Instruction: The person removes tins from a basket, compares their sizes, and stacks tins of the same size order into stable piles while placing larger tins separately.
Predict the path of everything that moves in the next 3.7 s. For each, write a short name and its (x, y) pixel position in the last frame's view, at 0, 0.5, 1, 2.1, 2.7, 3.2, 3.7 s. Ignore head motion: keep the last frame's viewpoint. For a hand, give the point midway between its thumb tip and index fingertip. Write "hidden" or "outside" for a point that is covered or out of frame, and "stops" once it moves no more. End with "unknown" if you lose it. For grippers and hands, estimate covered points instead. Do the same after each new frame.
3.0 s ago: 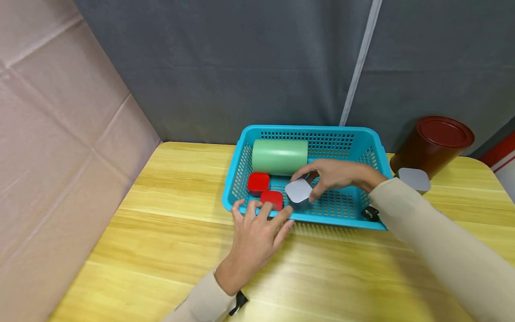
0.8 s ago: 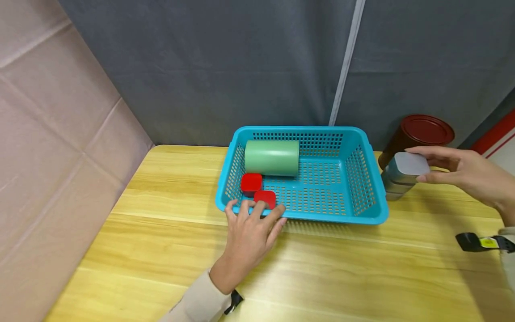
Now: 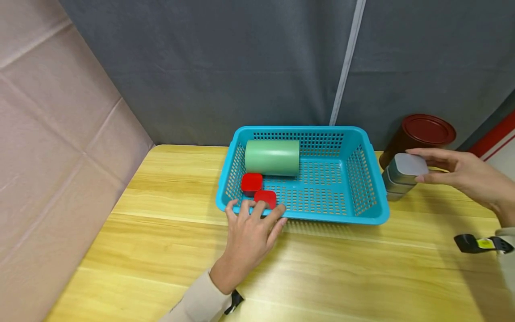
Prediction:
right hand: (414, 164) (414, 164) (414, 163) (411, 147) (367, 143) (331, 142) (301, 147)

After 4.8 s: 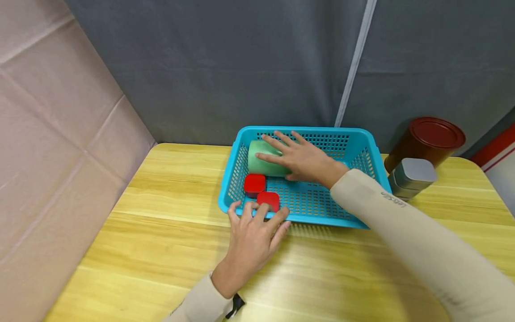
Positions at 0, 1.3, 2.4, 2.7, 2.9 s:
large green cylindrical tin: (274, 158) (276, 158) (278, 156) (282, 152) (285, 150)

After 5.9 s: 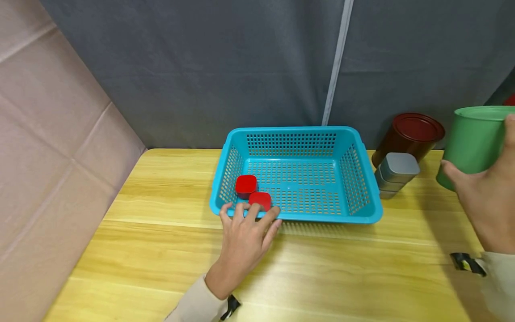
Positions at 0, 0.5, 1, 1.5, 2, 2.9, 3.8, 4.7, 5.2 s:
large green cylindrical tin: (478, 148) (472, 167) (465, 174) (465, 178) stops
right hand: (484, 139) (475, 154) (468, 158) (467, 163) (471, 168) (466, 172) (466, 172) (410, 159) (360, 159)

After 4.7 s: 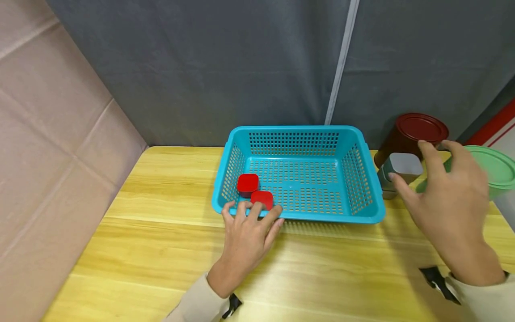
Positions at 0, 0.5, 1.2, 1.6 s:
right hand: (413, 159) (363, 158) (308, 155) unknown

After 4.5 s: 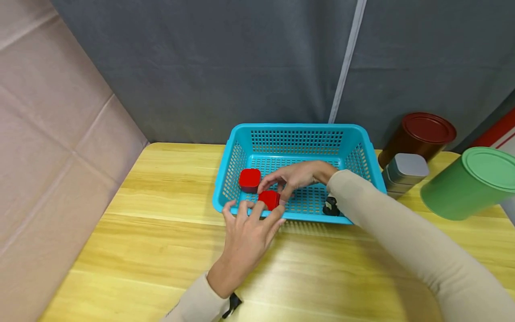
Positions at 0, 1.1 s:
small red square tin: (269, 199) (277, 185)
right hand: (268, 201) (276, 183)

